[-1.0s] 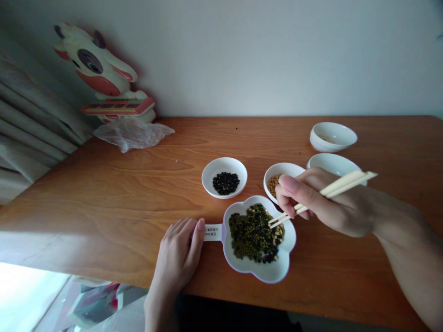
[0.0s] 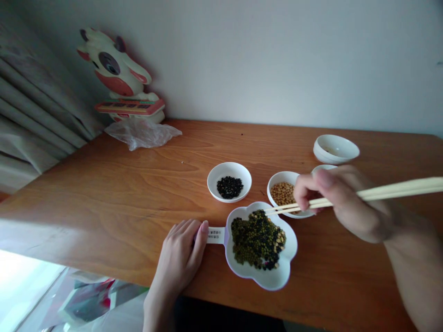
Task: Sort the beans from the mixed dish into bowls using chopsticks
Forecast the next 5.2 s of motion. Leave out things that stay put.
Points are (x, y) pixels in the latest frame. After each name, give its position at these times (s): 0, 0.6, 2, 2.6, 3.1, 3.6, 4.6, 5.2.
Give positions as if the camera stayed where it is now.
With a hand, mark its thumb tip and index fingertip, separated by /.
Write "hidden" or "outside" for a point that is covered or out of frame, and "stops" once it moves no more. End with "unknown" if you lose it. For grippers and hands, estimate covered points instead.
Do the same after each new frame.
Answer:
pair of wooden chopsticks: (354, 196) (312, 199) (306, 202) (305, 202) (304, 203) (305, 202) (304, 203) (364, 191)
right hand: (319, 177)/(314, 214) (286, 186)/(289, 214) (284, 185)/(288, 215) (285, 186)/(287, 215) (284, 184)/(288, 216) (284, 184)/(287, 215) (284, 184)/(287, 216) (336, 164)/(322, 210)

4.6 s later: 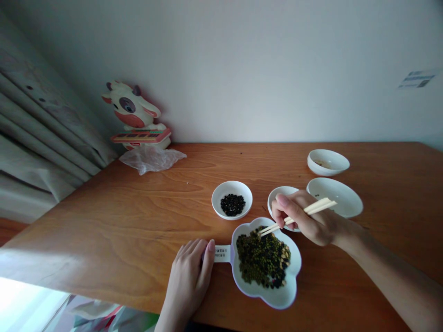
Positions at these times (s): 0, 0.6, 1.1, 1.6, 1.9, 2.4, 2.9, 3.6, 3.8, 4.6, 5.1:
pair of wooden chopsticks: (298, 216) (343, 203) (384, 179) (377, 187) (362, 190) (348, 191) (325, 204) (295, 222) stops
left hand: (213, 246)/(213, 260) (213, 246)/(212, 260) (213, 247)/(212, 259) (212, 249)/(214, 247) (214, 245)/(216, 253) (214, 244)/(216, 254) (213, 245)/(215, 253) (214, 245)/(215, 255) stops
right hand: (279, 200)/(286, 230) (316, 182)/(314, 222) (356, 157)/(349, 199) (349, 162)/(341, 200) (335, 171)/(331, 202) (325, 176)/(322, 199) unknown

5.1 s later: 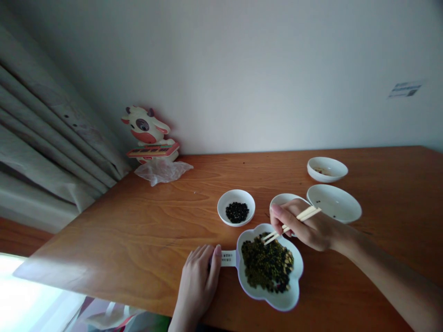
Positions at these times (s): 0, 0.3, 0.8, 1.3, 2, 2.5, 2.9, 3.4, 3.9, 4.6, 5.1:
pair of wooden chopsticks: (291, 225) (326, 206) (358, 192) (293, 225) stops
right hand: (273, 211)/(283, 237) (304, 189)/(305, 221) (329, 172)/(323, 207) (271, 215)/(282, 237) (273, 212)/(286, 241) (272, 215)/(286, 241) (277, 209)/(289, 237) (274, 214)/(285, 238) stops

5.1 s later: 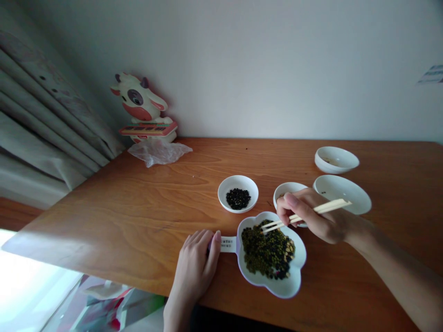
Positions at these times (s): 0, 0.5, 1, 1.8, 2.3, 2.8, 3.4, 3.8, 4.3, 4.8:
pair of wooden chopsticks: (307, 215) (304, 214) (310, 213) (355, 211) (375, 262) (374, 257) (385, 264) (388, 276) (390, 273) (386, 270)
right hand: (286, 200)/(291, 229) (284, 201)/(289, 229) (293, 195)/(296, 228) (359, 181)/(323, 216) (375, 242)/(355, 266) (355, 227)/(342, 264) (387, 234)/(352, 268) (384, 244)/(345, 275) (391, 239)/(344, 270) (384, 239)/(340, 268)

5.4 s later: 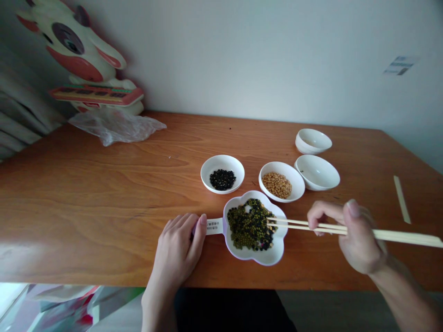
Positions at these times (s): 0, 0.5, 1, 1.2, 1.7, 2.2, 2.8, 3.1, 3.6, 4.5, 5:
pair of wooden chopsticks: (354, 231) (357, 229) (370, 214) (373, 230) (360, 234) (352, 231) (356, 237) (360, 238) (360, 238) (368, 236) (376, 217)
right hand: (356, 208)/(317, 234) (381, 200)/(330, 231) outside/(362, 222) outside/(367, 237) (342, 208)/(323, 241) (329, 205)/(316, 238) (336, 213)/(320, 243) (342, 211)/(322, 244) (336, 216)/(322, 243) (380, 206)/(336, 238) outside/(348, 214)

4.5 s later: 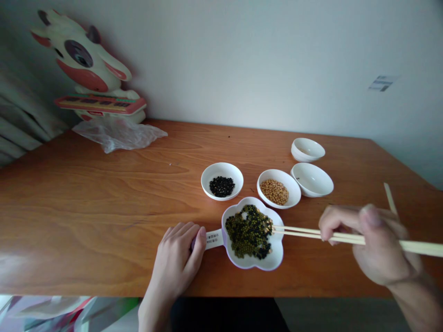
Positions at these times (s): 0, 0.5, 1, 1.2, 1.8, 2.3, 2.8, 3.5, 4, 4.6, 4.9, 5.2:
pair of wooden chopsticks: (359, 240) (364, 222) (347, 232) (353, 238) (346, 238) (349, 238) (349, 235) (355, 250) (351, 255) (351, 258) (353, 223) (354, 204)
right hand: (367, 211)/(331, 243) (428, 204)/(340, 219) (338, 210)/(309, 232) (346, 216)/(318, 243) (333, 218)/(314, 243) (340, 215)/(314, 244) (343, 212)/(318, 244) (364, 219)/(336, 255) (329, 232)/(315, 261) (323, 231)/(313, 263) unknown

